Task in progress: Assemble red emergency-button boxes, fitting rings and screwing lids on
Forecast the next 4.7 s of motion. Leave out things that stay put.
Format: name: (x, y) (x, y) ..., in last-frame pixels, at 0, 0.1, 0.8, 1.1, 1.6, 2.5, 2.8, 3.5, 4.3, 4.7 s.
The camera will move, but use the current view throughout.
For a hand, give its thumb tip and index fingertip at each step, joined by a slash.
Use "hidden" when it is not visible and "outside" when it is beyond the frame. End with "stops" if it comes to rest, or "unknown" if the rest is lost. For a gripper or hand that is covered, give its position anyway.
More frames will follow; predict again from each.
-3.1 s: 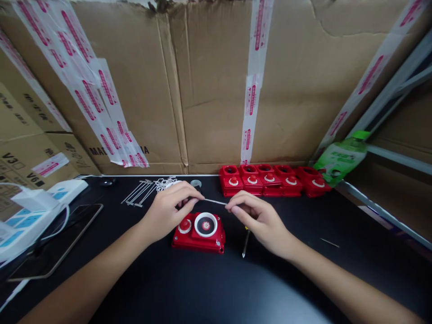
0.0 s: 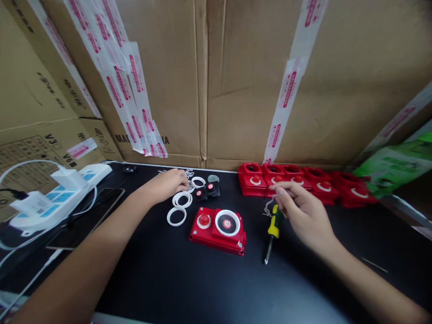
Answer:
white cord with metal tip: (269, 206) (267, 206) (269, 205) (268, 205) (266, 204) (239, 208) (240, 207) (241, 211) stops
small white plastic clip: hidden hidden hidden (184, 179) (216, 186) (237, 206) (235, 214) (237, 213) stops
left hand: (190, 190)/(189, 185) (189, 188)/(185, 191) (184, 190)/(184, 193) (186, 180)/(185, 184) (217, 184)/(215, 187) (236, 207)/(234, 207) (235, 215)/(233, 215) (232, 220)/(235, 221) (237, 219)/(236, 221) (235, 218)/(237, 219)
right hand: (275, 188)/(271, 191) (275, 188)/(270, 191) (275, 188)/(269, 191) (275, 188)/(270, 190) (271, 195)/(266, 194) (237, 203)/(243, 205) (244, 205)/(241, 200) (245, 211)/(243, 213) (243, 214)/(240, 217) (244, 212)/(240, 216)

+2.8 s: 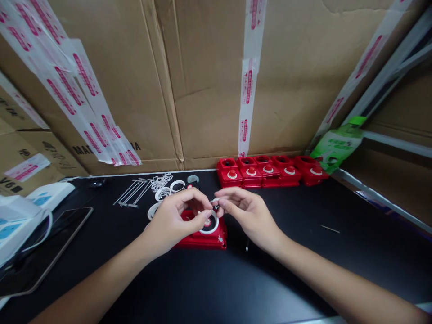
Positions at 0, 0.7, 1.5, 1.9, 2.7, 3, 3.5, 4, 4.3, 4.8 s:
left hand: (211, 212)/(209, 212) (209, 217)/(211, 218) (213, 215)/(212, 218) (211, 214)/(213, 215) (211, 215)/(213, 216) (211, 217)/(213, 218) (212, 220)/(214, 223) (212, 216)/(212, 218) (211, 217)/(211, 218) (212, 219)/(213, 222)
right hand: (218, 200)/(216, 196) (218, 206)/(218, 208) (216, 210)/(216, 213) (217, 207)/(216, 211) (219, 207)/(219, 208) (220, 208)/(220, 209) (220, 206)/(221, 208) (217, 214)/(221, 211) (214, 219)/(217, 216) (218, 213)/(220, 213)

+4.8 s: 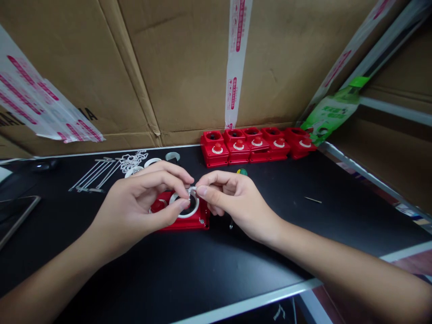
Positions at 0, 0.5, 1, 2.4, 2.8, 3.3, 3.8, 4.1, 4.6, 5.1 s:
white cord with metal tip: (192, 190) (193, 192) (191, 194) (192, 193) stops
small white plastic clip: (190, 192) (191, 193) (191, 195) (192, 194) (192, 200) stops
right hand: (191, 194)/(197, 193) (187, 199)/(194, 195) (185, 202)/(193, 196) (185, 201)/(197, 200) (188, 198)/(197, 206) (188, 198)/(200, 201) (186, 209)/(199, 205) (189, 211)/(204, 205) (191, 217)/(207, 204) (186, 215)/(205, 202)

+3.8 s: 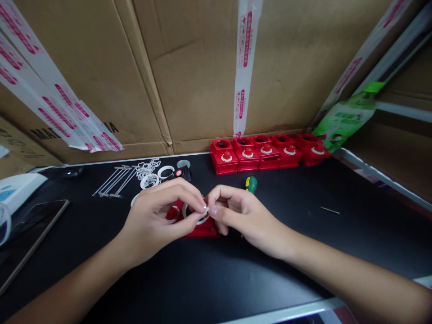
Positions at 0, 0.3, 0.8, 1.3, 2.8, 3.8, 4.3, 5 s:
right hand: (201, 217)/(211, 214) (203, 219)/(216, 214) (204, 225)/(218, 212) (200, 222)/(217, 211) (202, 213)/(211, 210) (199, 224)/(211, 210) (199, 224)/(211, 209) (197, 229)/(210, 212)

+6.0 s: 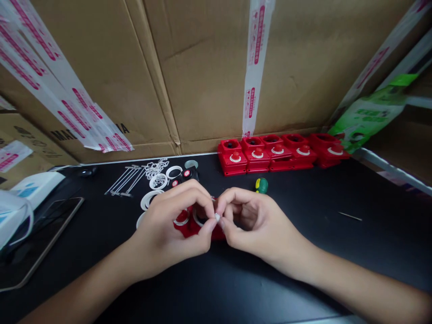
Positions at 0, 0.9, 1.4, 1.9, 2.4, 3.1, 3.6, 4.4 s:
white cord with metal tip: (216, 212) (214, 202) (215, 203) (216, 205) (214, 206) (217, 209) (217, 210) (220, 215)
right hand: (213, 231)/(218, 220) (208, 231)/(217, 209) (208, 229)/(219, 208) (211, 227)/(222, 210) (210, 232)/(225, 212) (208, 225)/(226, 214) (209, 224)/(224, 213) (217, 231)/(228, 216)

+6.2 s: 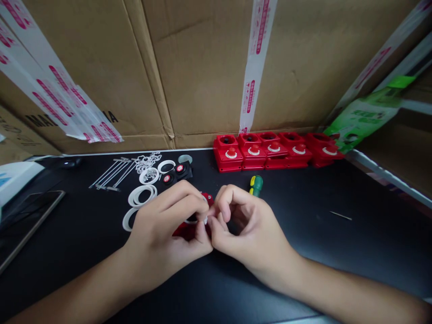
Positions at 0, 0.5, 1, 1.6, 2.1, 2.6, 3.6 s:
small white plastic clip: (205, 221) (206, 223) (210, 219) (210, 222) (210, 226) (209, 231) (212, 219)
left hand: (197, 211)/(206, 224) (199, 218)/(204, 230) (199, 220)/(206, 225) (198, 219)/(207, 227) (202, 220)/(208, 232) (205, 220)/(210, 232) (202, 214)/(209, 222)
right hand: (206, 230)/(229, 222) (206, 232)/(230, 223) (209, 228)/(228, 221) (210, 232)/(231, 224) (208, 234)/(230, 225) (206, 245)/(230, 225) (208, 228)/(230, 218)

